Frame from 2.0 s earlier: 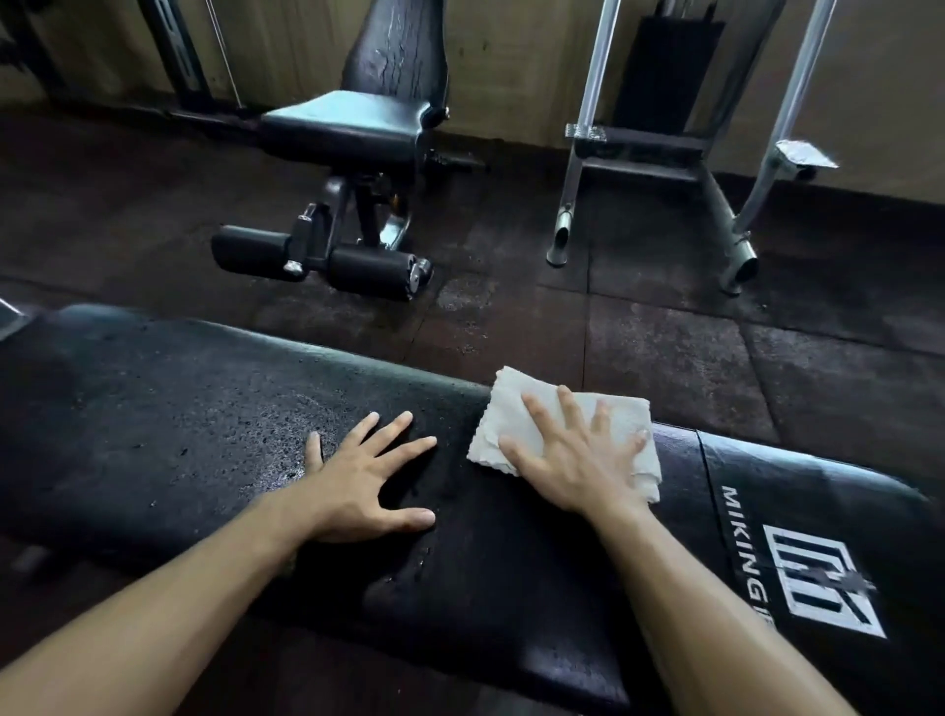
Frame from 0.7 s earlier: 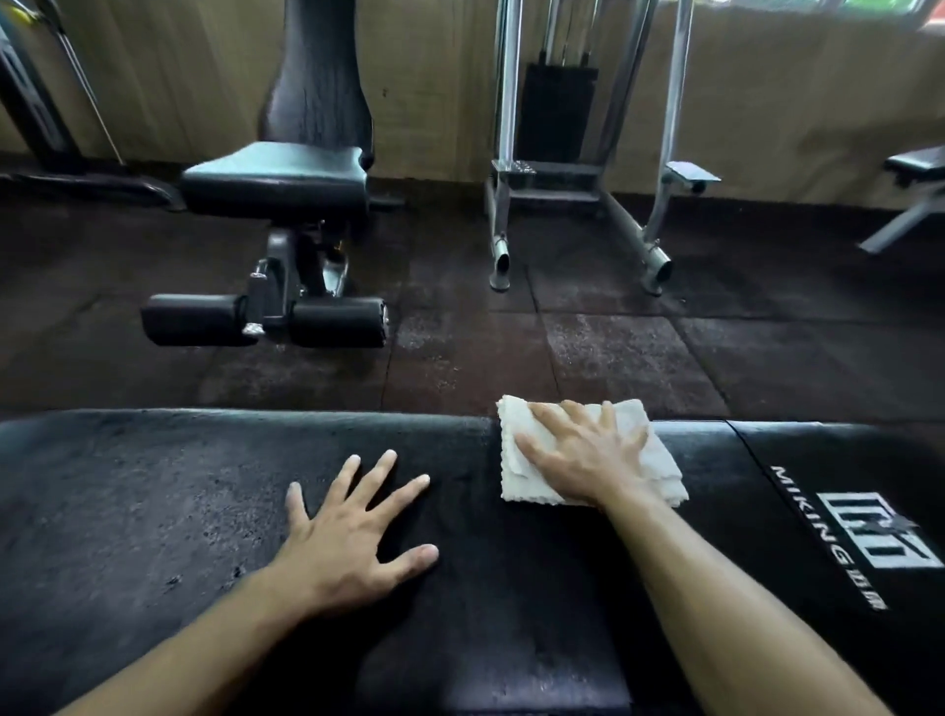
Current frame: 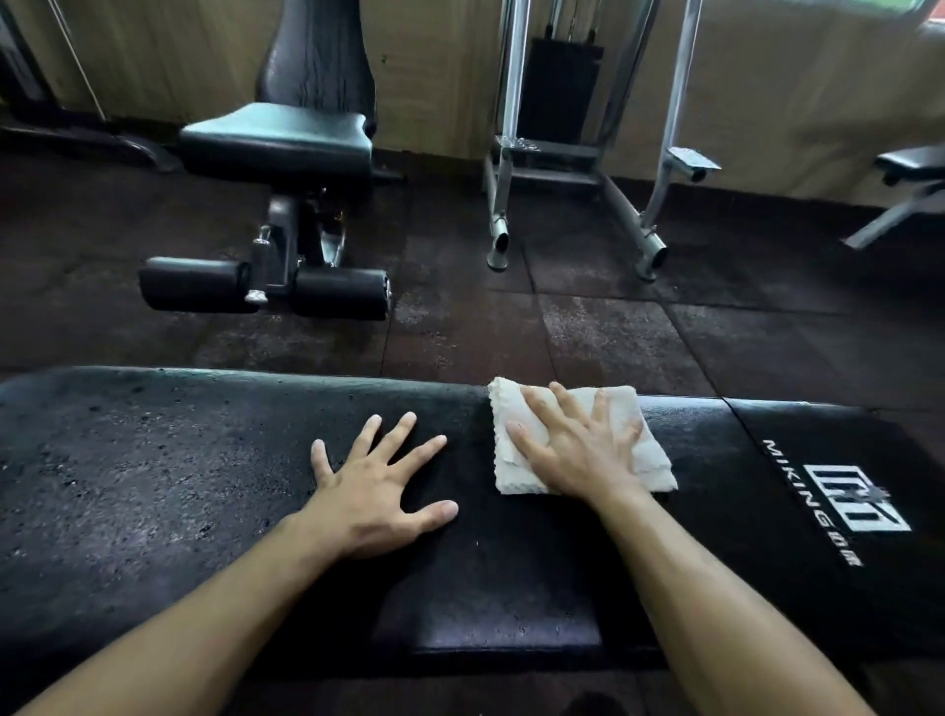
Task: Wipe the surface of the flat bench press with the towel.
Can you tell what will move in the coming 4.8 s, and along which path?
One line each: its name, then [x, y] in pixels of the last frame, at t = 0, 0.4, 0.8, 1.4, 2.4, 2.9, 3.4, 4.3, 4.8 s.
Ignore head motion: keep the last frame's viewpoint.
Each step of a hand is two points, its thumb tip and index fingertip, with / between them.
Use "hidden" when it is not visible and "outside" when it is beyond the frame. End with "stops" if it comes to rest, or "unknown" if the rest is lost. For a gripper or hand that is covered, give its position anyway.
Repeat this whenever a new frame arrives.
white folded towel: [576, 440] [586, 487] [596, 539] [600, 558] [585, 567] [569, 589] [555, 583] [564, 599] [565, 594]
left hand: [455, 502]/[442, 432] [455, 506]/[442, 434] [452, 506]/[439, 437] [436, 551]/[428, 466] [434, 563]/[426, 472] [412, 561]/[405, 474] stops
right hand: [509, 421]/[525, 383] [515, 474]/[533, 425] [516, 490]/[542, 437] [534, 553]/[554, 472] [511, 594]/[526, 515] [487, 599]/[506, 510] [552, 663]/[543, 561] [641, 551]/[641, 539] [638, 570]/[673, 594]

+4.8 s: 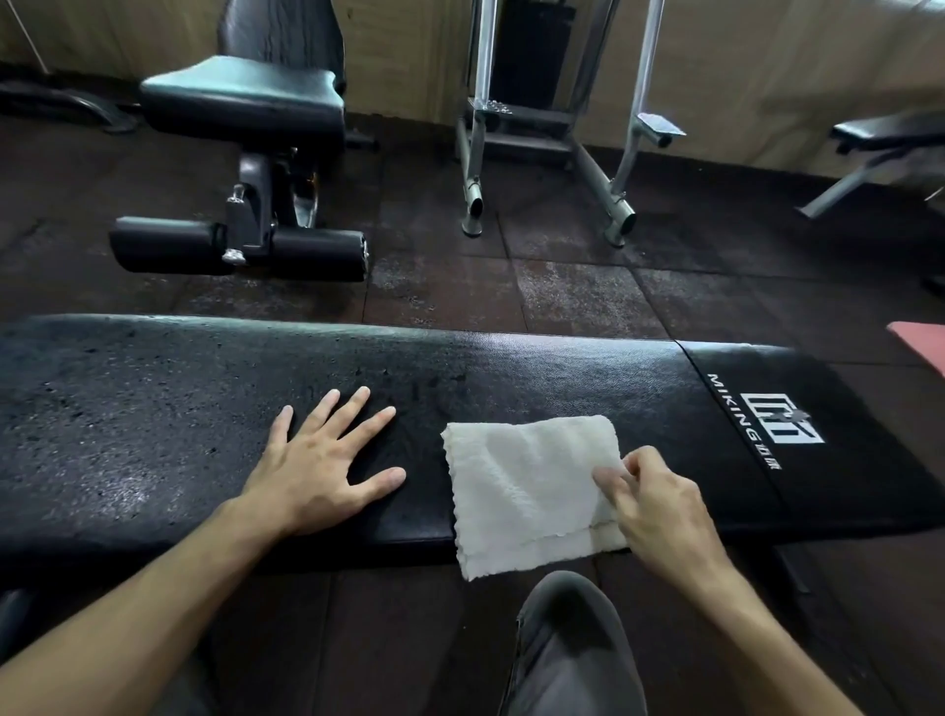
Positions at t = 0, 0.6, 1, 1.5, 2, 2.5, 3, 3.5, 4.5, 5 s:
white folded towel: [534, 495] [541, 497] [550, 495] [515, 496] [463, 457] [452, 426] [451, 380] [455, 346] [452, 457] [441, 490]
left hand: [400, 469]/[391, 401] [400, 470]/[389, 400] [400, 468]/[392, 401] [397, 476]/[390, 408] [342, 473]/[341, 399] [332, 421]/[333, 365] [351, 404]/[345, 345] [347, 396]/[345, 339] [336, 413]/[334, 352] [295, 462]/[293, 382]
right hand: [595, 471]/[623, 487] [623, 485]/[631, 467] [479, 493]/[487, 444] [446, 499]/[469, 448] [388, 440]/[419, 385] [384, 415]/[417, 366] [391, 372]/[419, 332] [399, 325]/[424, 312] [390, 459]/[417, 400] [366, 502]/[399, 451]

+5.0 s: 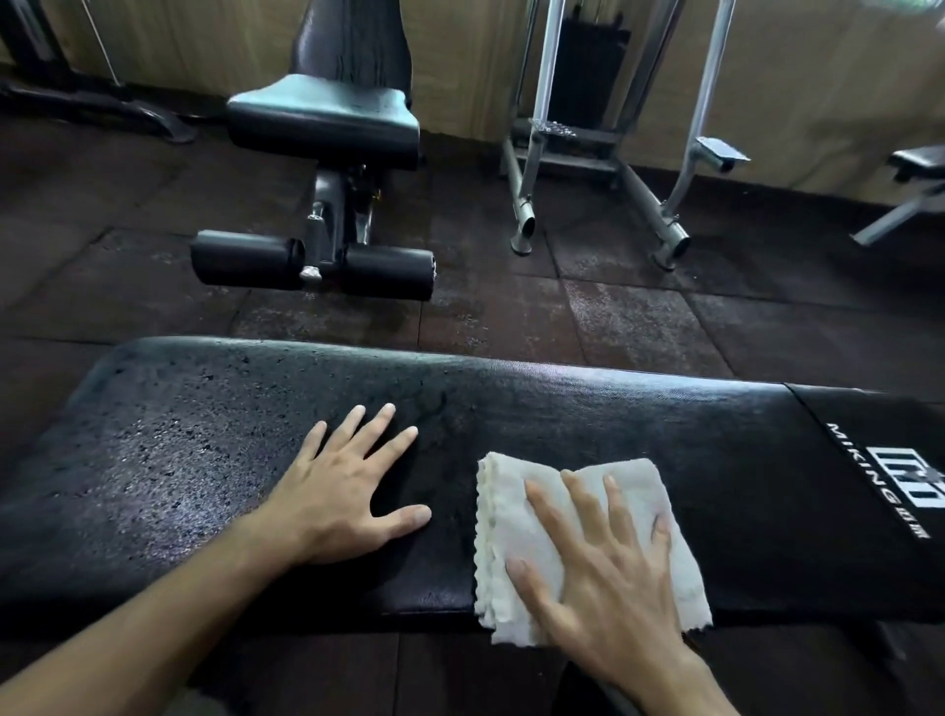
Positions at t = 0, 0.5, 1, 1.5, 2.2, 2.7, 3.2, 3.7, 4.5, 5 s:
white folded towel: [585, 548] [536, 558] [498, 499] [485, 453] [488, 368] [494, 435] [491, 508] [474, 488] [404, 544] [391, 483]
left hand: [428, 507]/[414, 418] [390, 523]/[382, 427] [360, 509]/[356, 415] [357, 487]/[365, 398] [372, 455]/[375, 372] [371, 464]/[376, 378] [339, 491]/[341, 403] [279, 526]/[289, 427] [251, 518]/[272, 428] [258, 504]/[266, 418]
right hand: [510, 558]/[526, 498] [448, 565]/[476, 498] [410, 495]/[448, 426] [410, 449]/[450, 395] [426, 350]/[450, 333] [426, 447]/[452, 398] [417, 519]/[445, 446] [390, 489]/[420, 420] [287, 555]/[331, 470] [291, 481]/[327, 410]

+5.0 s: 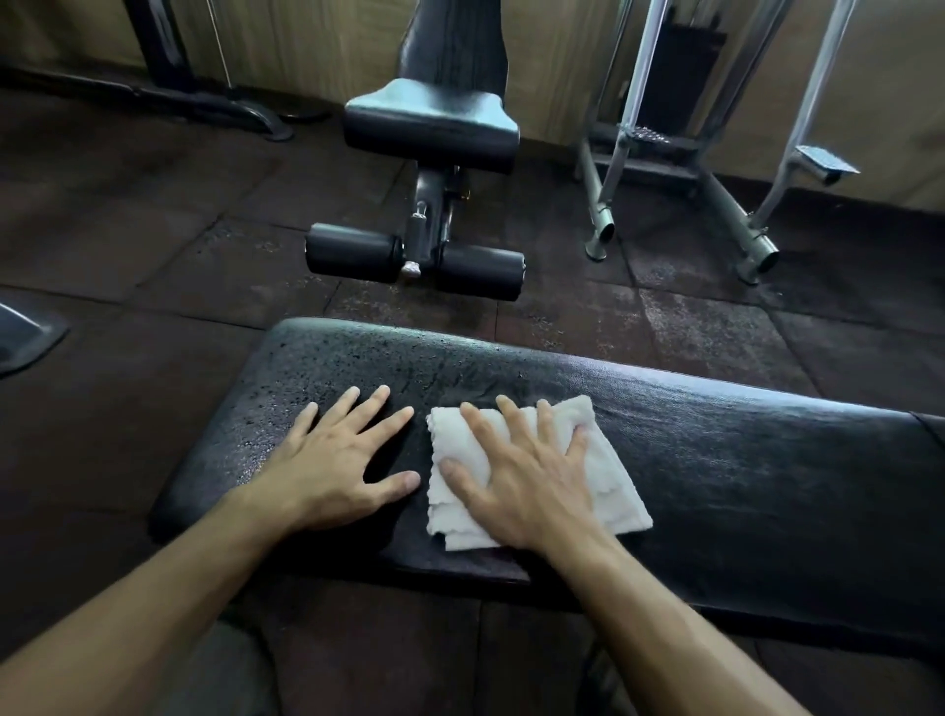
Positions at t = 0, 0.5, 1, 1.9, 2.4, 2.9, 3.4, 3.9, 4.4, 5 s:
white folded towel: [532, 472] [529, 440] [532, 395] [523, 388] [476, 463] [457, 505] [434, 513] [426, 457] [446, 383] [449, 353]
left hand: [425, 477]/[413, 401] [426, 455]/[419, 385] [425, 453]/[419, 381] [414, 462]/[417, 384] [372, 453]/[397, 380] [332, 481]/[347, 395] [290, 486]/[301, 393] [283, 480]/[299, 390] [324, 435]/[327, 358] [320, 440]/[327, 363]
right hand: [445, 461]/[469, 399] [460, 440]/[475, 389] [474, 399]/[488, 356] [472, 382]/[476, 366] [409, 457]/[434, 422] [384, 498]/[410, 453] [349, 505]/[371, 466] [353, 437]/[371, 401] [382, 353]/[403, 329] [384, 339]/[409, 320]

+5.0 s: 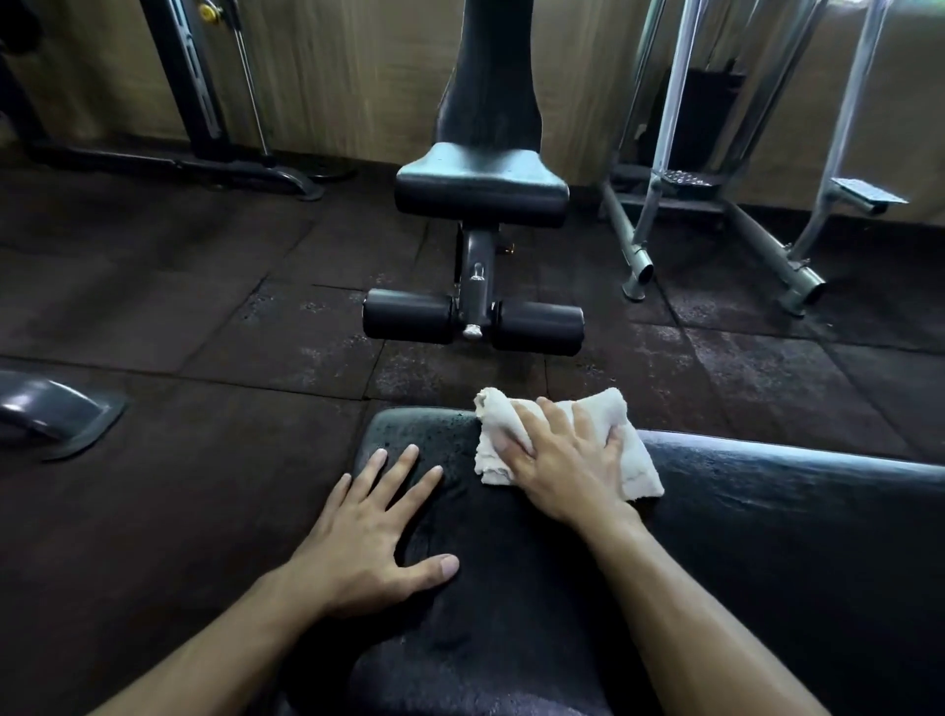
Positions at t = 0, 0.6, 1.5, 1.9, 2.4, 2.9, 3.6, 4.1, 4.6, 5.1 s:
white folded towel: [565, 444] [577, 473] [584, 614] [562, 607] [472, 592] [444, 620] [417, 585] [413, 615] [410, 606] [421, 631]
left hand: [455, 564]/[441, 464] [455, 562]/[439, 461] [513, 581]/[484, 565] [471, 457]/[451, 469] [417, 512]/[405, 460] [533, 653]/[514, 542] [494, 582]/[462, 492] [516, 621]/[465, 479] [360, 637]/[344, 598] [454, 611]/[443, 521]
right hand: [498, 434]/[513, 407] [504, 469]/[519, 432] [620, 576]/[623, 543] [675, 493]/[690, 501] [553, 533]/[576, 495] [607, 606]/[609, 538] [534, 590]/[548, 512] [549, 591]/[557, 523] [489, 592]/[526, 616] [521, 568]/[548, 507]

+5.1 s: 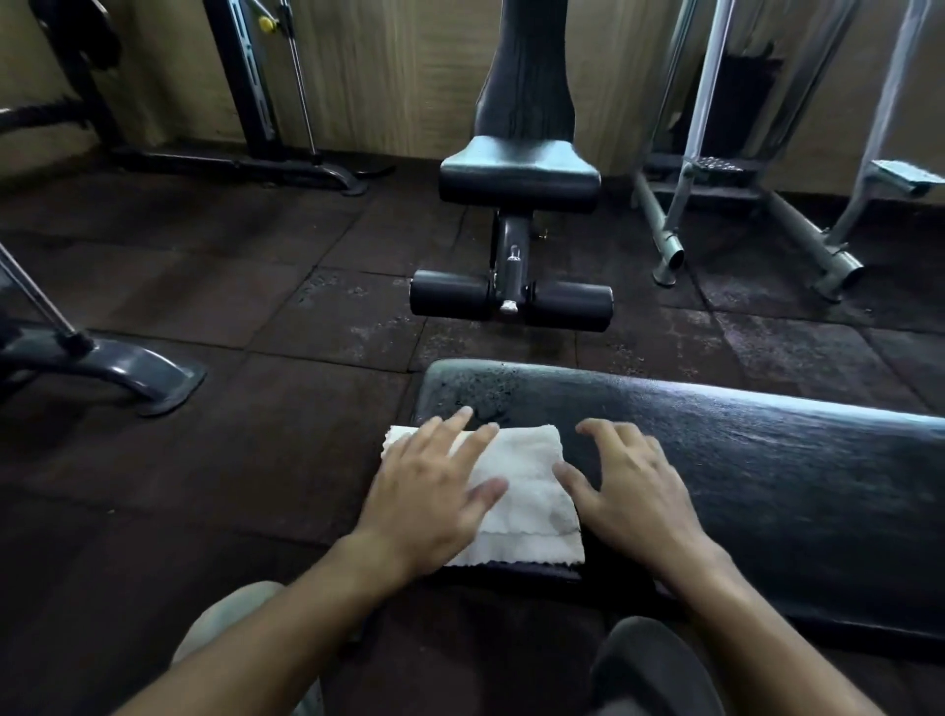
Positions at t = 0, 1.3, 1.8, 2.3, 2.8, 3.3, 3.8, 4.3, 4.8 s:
white folded towel: [481, 495] [480, 476] [527, 327] [518, 431] [482, 486] [478, 467] [471, 434] [500, 383] [585, 415]
left hand: [507, 476]/[496, 424] [427, 414]/[407, 417] [439, 282]/[421, 290] [500, 391]/[444, 321] [537, 483]/[518, 419] [544, 481]/[519, 413] [536, 451]/[508, 390] [562, 398]/[539, 352] [651, 450]/[633, 392]
right hand: [556, 461]/[578, 422] [549, 405]/[570, 420] [628, 268]/[641, 289] [631, 333]/[650, 350] [572, 437]/[583, 425] [584, 476]/[585, 428] [583, 475]/[584, 429] [587, 473]/[586, 426] [671, 472]/[673, 424]

